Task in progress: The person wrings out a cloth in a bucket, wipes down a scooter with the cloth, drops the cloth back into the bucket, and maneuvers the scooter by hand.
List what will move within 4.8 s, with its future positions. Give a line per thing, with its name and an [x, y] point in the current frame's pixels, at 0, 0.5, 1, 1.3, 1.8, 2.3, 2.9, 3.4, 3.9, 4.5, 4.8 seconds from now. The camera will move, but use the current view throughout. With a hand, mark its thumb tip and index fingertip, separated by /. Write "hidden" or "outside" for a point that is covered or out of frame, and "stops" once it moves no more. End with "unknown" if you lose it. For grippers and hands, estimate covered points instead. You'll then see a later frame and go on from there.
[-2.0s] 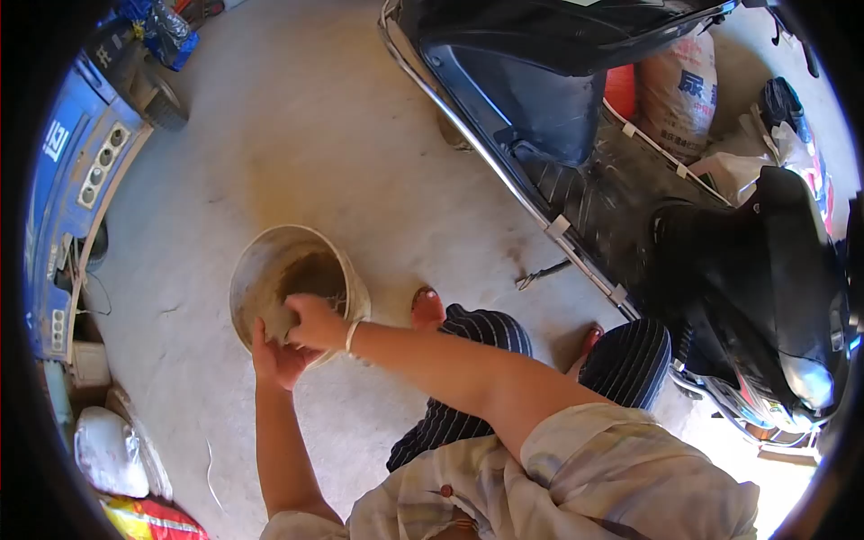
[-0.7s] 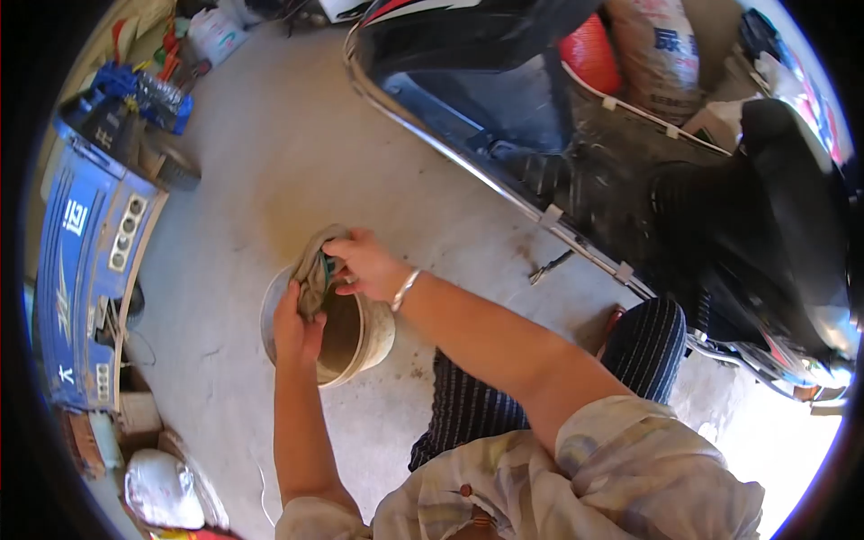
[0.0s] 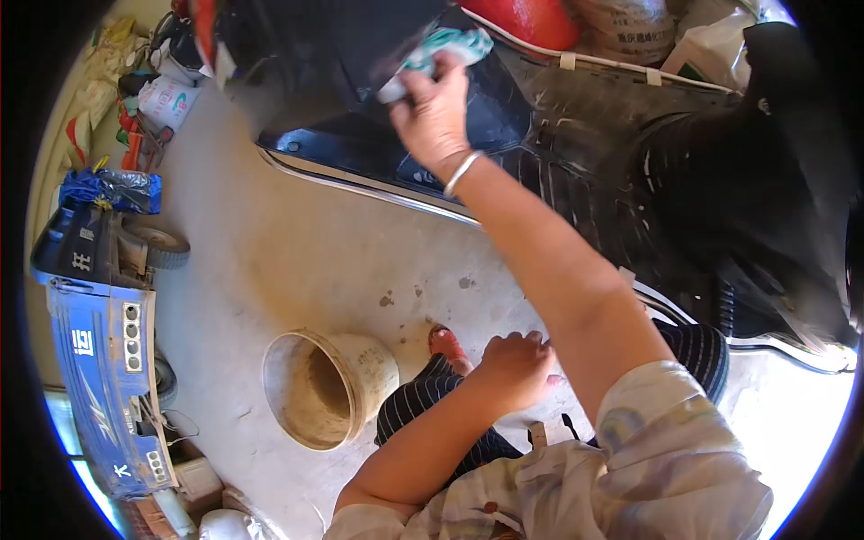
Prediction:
gray cloth with teal trim: [435, 54] [421, 124] [422, 84] [490, 129] [421, 74] [457, 28] [396, 100] [370, 101] [459, 41] [393, 108] [459, 131]
left hand: [553, 383]/[545, 359] [551, 385]/[546, 354] [562, 387]/[558, 362] [550, 394]/[547, 368] [570, 384]/[563, 360] [560, 383]/[551, 359] [575, 380]/[583, 348] [575, 383]/[578, 355] [568, 393]/[567, 364] [560, 394]/[567, 363] [547, 393]/[545, 367]
right hand: [400, 100]/[402, 72] [418, 151]/[412, 144] [388, 116]/[395, 100] [471, 145]/[486, 131] [438, 65]/[427, 44] outside [418, 71]/[391, 74] [357, 101]/[380, 123] [454, 52]/[471, 28] [366, 141]/[356, 122] [448, 156]/[436, 135]

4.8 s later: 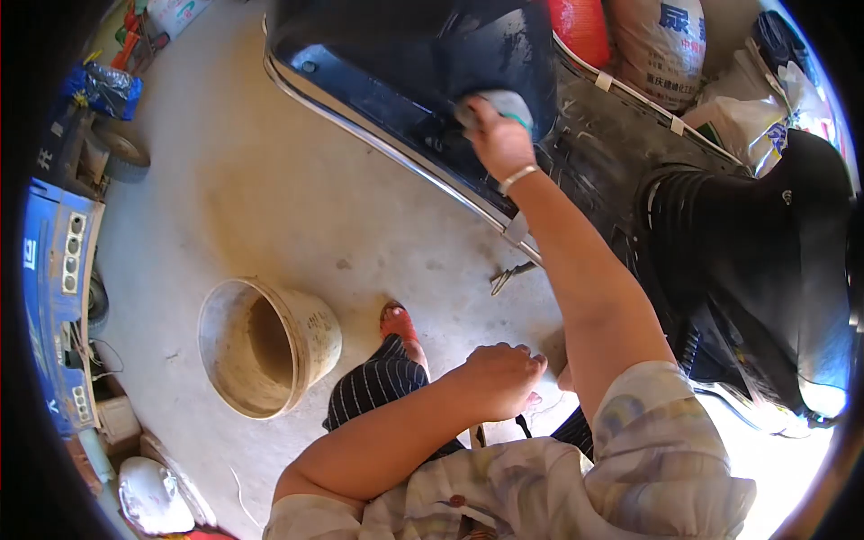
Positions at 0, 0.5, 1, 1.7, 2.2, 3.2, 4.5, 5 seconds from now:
gray cloth with teal trim: [497, 108] [521, 143] [522, 138] [497, 148] [519, 158] [559, 127] [623, 156] [569, 167]
left hand: [532, 397]/[532, 370] [535, 405]/[536, 377] [536, 403]/[534, 378] [544, 412]/[544, 386] [542, 394]/[540, 370] [551, 396]/[553, 372] stops
right hand: [476, 129]/[472, 104] [509, 150]/[502, 135] [507, 153]/[511, 136] [516, 161]/[510, 151] [514, 184]/[509, 170] [557, 137]/[561, 131] [635, 153]/[634, 142] [574, 208]/[573, 197]

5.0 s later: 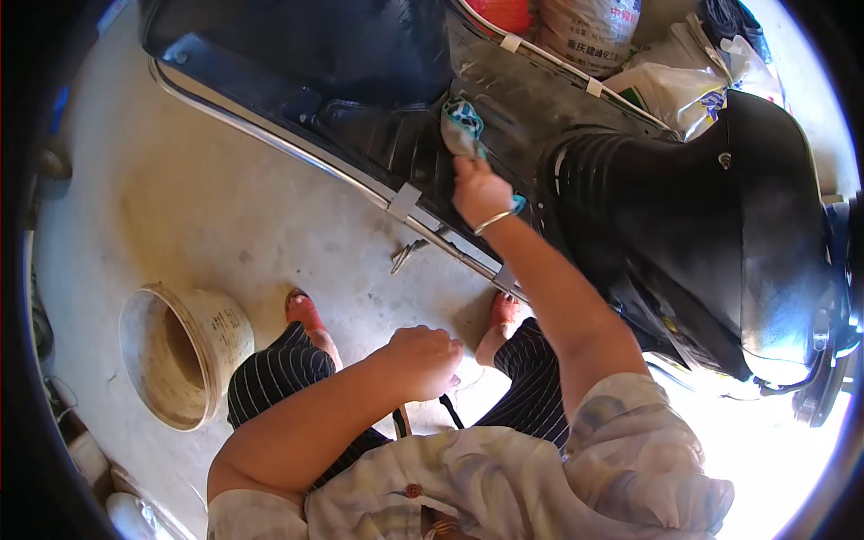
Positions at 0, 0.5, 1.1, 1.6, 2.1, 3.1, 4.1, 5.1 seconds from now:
gray cloth with teal trim: [463, 132] [438, 119] [436, 168] [495, 143] [549, 141] [580, 167] [563, 193] [565, 173]
left hand: [453, 384]/[445, 361] [454, 387]/[446, 366] [449, 392]/[442, 380] [447, 387]/[446, 375] [451, 386]/[466, 358] [458, 380]/[460, 367] [450, 389]/[439, 382] [453, 386]/[442, 380]
right hand: [469, 176]/[469, 165] [465, 138]/[464, 130] [452, 206]/[453, 197] [513, 152]/[513, 137] [571, 119]/[568, 110] [594, 185]/[597, 179] [591, 188]/[596, 183] [591, 151]/[595, 148]

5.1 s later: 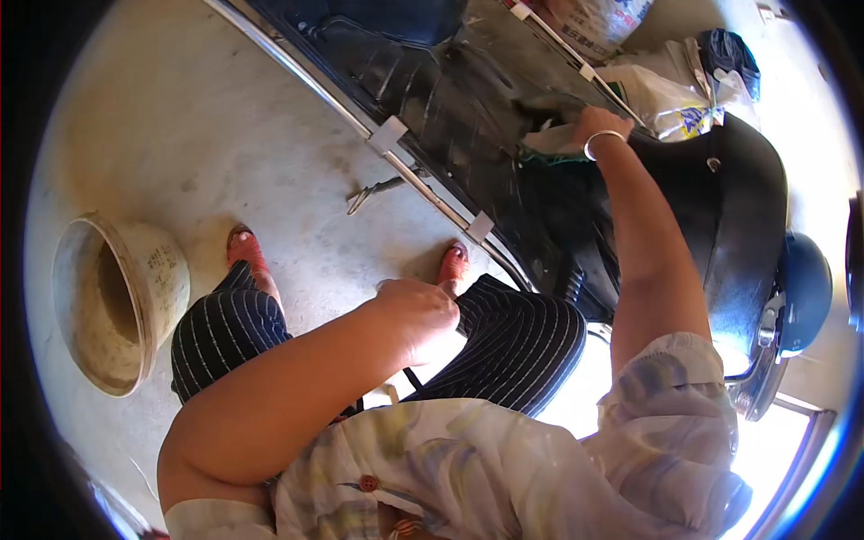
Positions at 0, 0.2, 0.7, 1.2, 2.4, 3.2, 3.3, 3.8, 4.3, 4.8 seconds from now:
gray cloth with teal trim: [553, 140] [549, 146] [541, 151] [526, 138] hidden hidden outside outside hidden hidden
left hand: [434, 336]/[422, 329] [437, 338]/[426, 328] [434, 337]/[450, 292] [445, 338]/[442, 315] unknown
right hand: [584, 126]/[587, 124] [574, 136]/[579, 134] [567, 146]/[574, 138] [526, 185]/[534, 175] [433, 240]/[429, 223] [396, 242]/[404, 229] [397, 242]/[404, 227] [414, 259]/[413, 238] [430, 266]/[429, 244] [427, 263]/[430, 237]

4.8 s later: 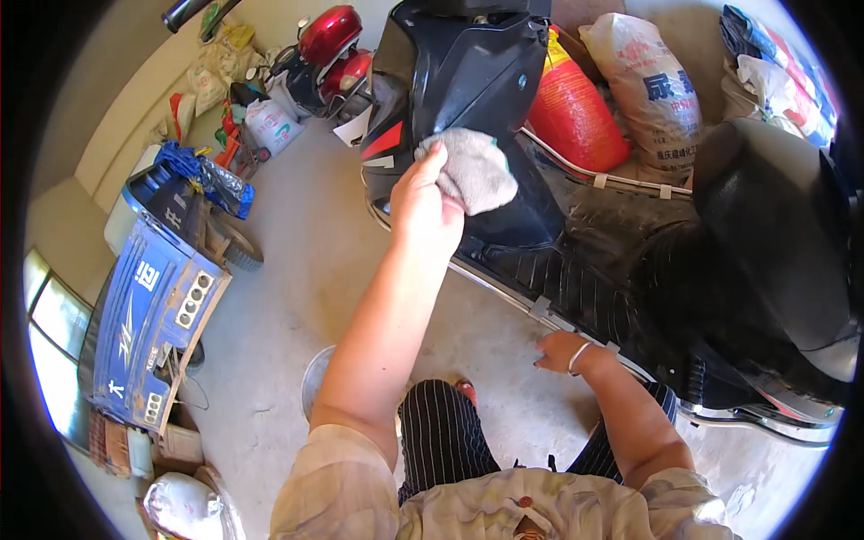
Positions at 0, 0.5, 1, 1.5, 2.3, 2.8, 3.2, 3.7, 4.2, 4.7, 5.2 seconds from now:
gray cloth with teal trim: [474, 169] [512, 110] [483, 210] [456, 245] [437, 242] [490, 249] [494, 241] [460, 238] [455, 258] [413, 90] [382, 100]
left hand: [440, 146]/[449, 142] [517, 117]/[496, 109] [483, 134]/[480, 108] [444, 205]/[446, 163] [437, 206]/[434, 149] [463, 218]/[443, 165] [485, 208]/[459, 163] [434, 216]/[422, 181] [428, 229]/[425, 207] [381, 49]/[370, 21] [410, 80]/[396, 48]

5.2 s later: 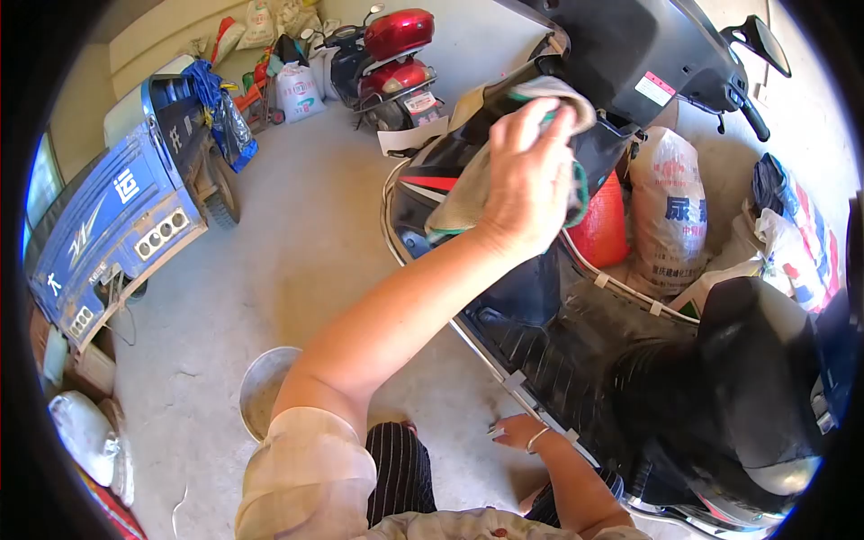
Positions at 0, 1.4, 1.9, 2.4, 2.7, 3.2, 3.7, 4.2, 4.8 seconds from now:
gray cloth with teal trim: [520, 155] [419, 167] [429, 198] [411, 222] [402, 233] [428, 287] [399, 260] [400, 272] [465, 339]
left hand: [557, 152]/[564, 115] [416, 156]/[415, 147] [452, 200]/[427, 168] [420, 210]/[407, 193] [391, 207]/[388, 200] [416, 266]/[413, 271] [387, 234]/[396, 244] [389, 234]/[393, 242] [452, 307]/[453, 315]
right hand: [495, 443]/[500, 432] [495, 450]/[501, 436] [487, 450]/[495, 441] [491, 451]/[496, 440] [496, 454]/[501, 443] [493, 452]/[497, 441] [505, 456]/[509, 444] [511, 461]/[511, 446] [504, 461]/[512, 453]

